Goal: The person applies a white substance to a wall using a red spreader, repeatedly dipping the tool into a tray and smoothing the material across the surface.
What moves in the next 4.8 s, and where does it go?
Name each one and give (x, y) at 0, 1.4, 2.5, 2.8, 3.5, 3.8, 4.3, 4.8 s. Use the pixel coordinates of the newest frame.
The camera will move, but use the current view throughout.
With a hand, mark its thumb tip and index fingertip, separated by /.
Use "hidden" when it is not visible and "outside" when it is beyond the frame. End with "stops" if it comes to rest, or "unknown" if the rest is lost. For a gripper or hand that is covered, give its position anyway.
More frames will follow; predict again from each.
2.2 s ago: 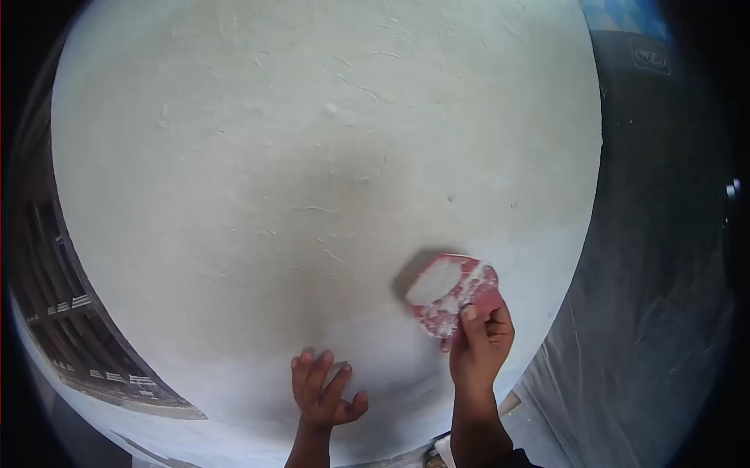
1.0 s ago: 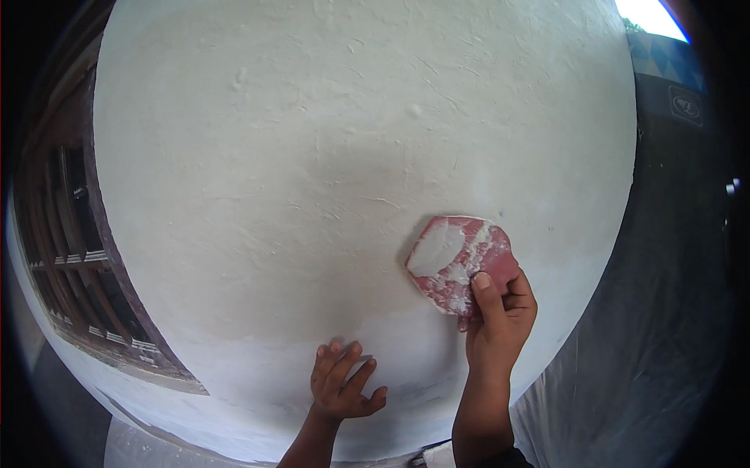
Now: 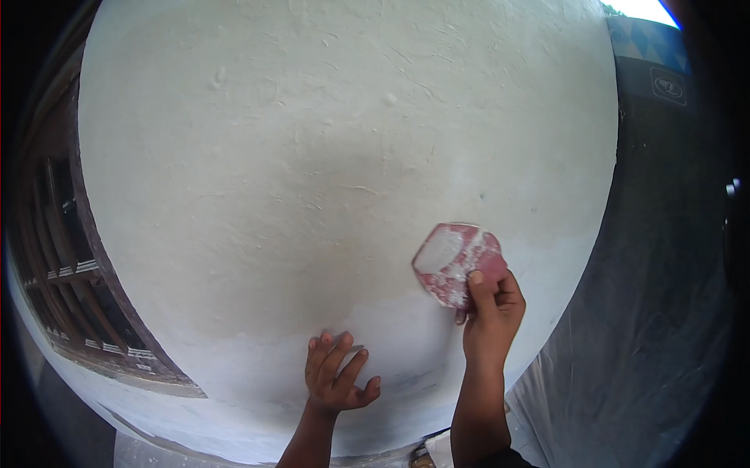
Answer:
red plastic spreader: (458, 264) (465, 291) (477, 464) (465, 459) (462, 459) (475, 459) (507, 435) (565, 389)
left hand: (373, 374)/(362, 353) (373, 385)/(368, 364) outside (439, 462)/outside (438, 459)/outside (438, 457)/(441, 467) (452, 446)/(451, 441) outside/(461, 423)
right hand: (478, 270)/(477, 265) (479, 301)/(477, 299) (483, 464)/(485, 465) (472, 459)/(472, 459) (469, 457)/(470, 457) (482, 457)/(477, 457) (519, 440)/(517, 434) (593, 401)/(573, 378)

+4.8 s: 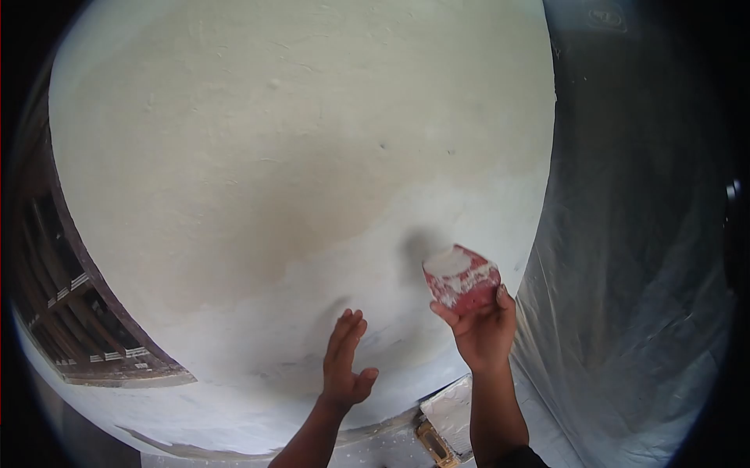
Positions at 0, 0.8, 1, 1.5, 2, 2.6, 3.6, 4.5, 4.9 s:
red plastic spreader: (462, 278) (377, 187) (372, 170) (366, 168) (373, 174) (390, 197) (380, 202) (371, 189) (408, 205)
left hand: (378, 368)/(364, 322) (376, 290)/(365, 269) (374, 290)/(360, 270) (374, 286)/(364, 271) stops
right hand: (501, 287)/(468, 267) (370, 224)/(380, 185) (364, 211)/(375, 170) (362, 207)/(368, 166) (367, 210)/(372, 171) (383, 231)/(389, 194) (375, 235)/(375, 200) (369, 225)/(370, 191) (405, 244)/(409, 215)

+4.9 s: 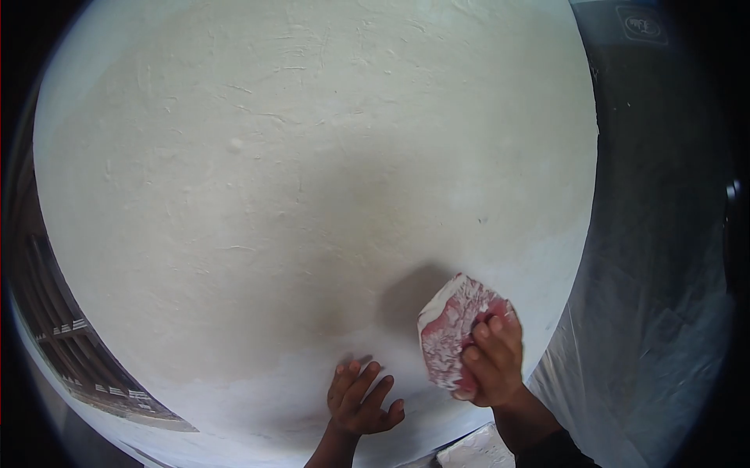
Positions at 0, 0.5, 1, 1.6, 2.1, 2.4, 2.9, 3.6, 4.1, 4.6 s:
red plastic spreader: (462, 332) (437, 231) (471, 231) (466, 236) (479, 247) (493, 238) (472, 236) (490, 230) (520, 266) (427, 274)
right hand: (448, 390)/(461, 350) (458, 243)/(486, 196) (484, 239)/(511, 200) (485, 247)/(508, 212) (497, 257)/(523, 226) (504, 245)/(526, 221) (499, 244)/(527, 215) (508, 237)/(531, 214) (524, 303)/(543, 274) (441, 313)/(429, 281)

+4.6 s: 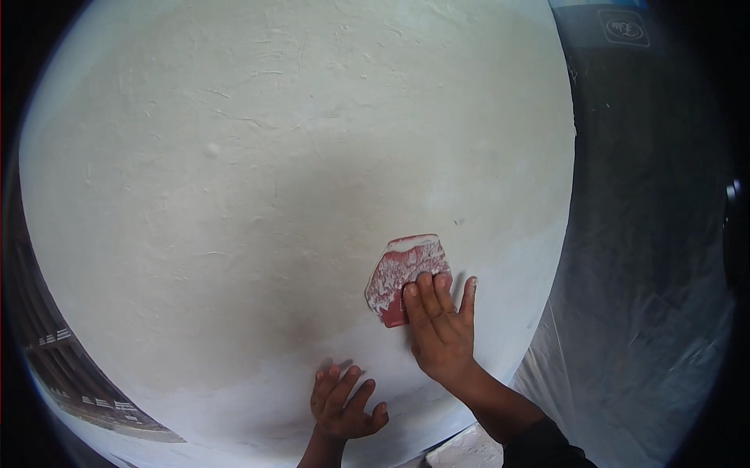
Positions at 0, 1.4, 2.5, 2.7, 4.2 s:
red plastic spreader: (407, 278) (460, 426) (458, 460) (454, 460) (477, 417)
left hand: (381, 403)/(368, 385) (386, 448)/(381, 434) outside outside (414, 449)/(402, 435)
right hand: (422, 316)/(409, 285) (479, 433)/(473, 418) (465, 458)/(466, 458) (461, 458)/(461, 457) (497, 415)/(480, 406)

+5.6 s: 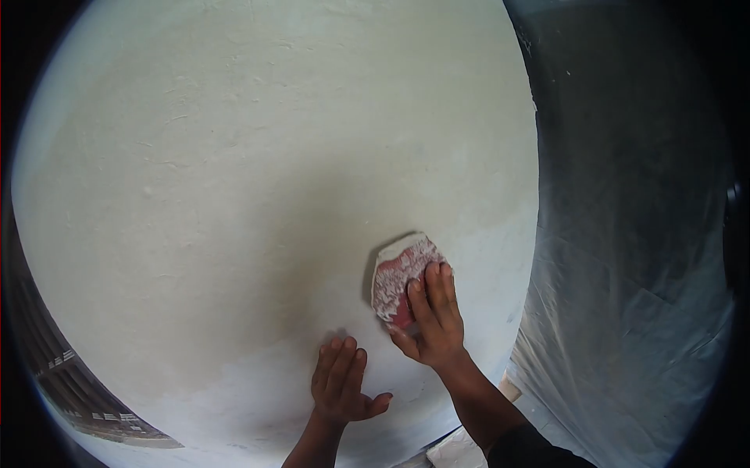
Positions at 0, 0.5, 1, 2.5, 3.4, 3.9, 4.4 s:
red plastic spreader: (407, 280) (401, 271) (400, 257) (403, 276) (402, 268) (407, 269) (422, 280)
right hand: (387, 324)/(409, 280) (386, 315)/(405, 271) (385, 305)/(402, 258) (389, 316)/(407, 273) (389, 310)/(406, 266) (394, 311)/(412, 267) (407, 317)/(425, 277)

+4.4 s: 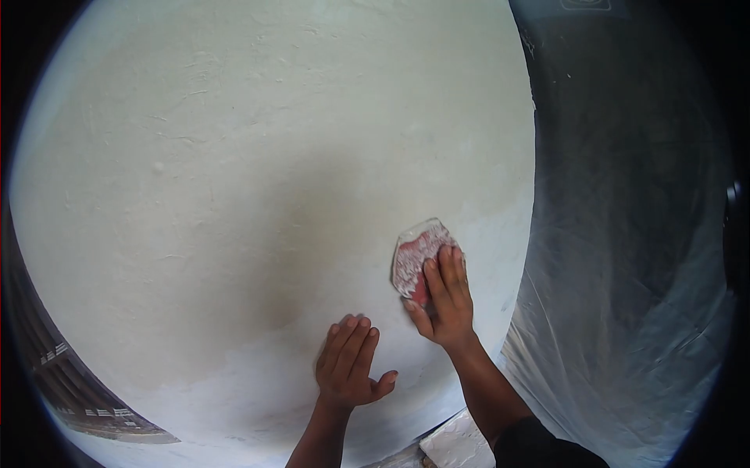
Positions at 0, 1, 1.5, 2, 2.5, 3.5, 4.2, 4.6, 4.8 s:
red plastic spreader: (424, 262) (418, 301) (473, 369) (486, 438) (468, 452) (456, 453) (464, 457) (482, 453) (488, 445)
left hand: (394, 369)/(371, 331) (395, 369)/(372, 331) (393, 427)/(389, 396) (406, 465)/outside outside (430, 465)/(445, 467) (430, 466)/(445, 467) outside outside/(440, 464)
right hand: (409, 299)/(428, 260) (402, 340)/(421, 302) (494, 379)/(483, 374) (492, 438)/(492, 437) (473, 449)/(475, 449) (461, 450)/(463, 450) (469, 453)/(466, 454) (490, 453)/(485, 447) (499, 447)/(489, 439)

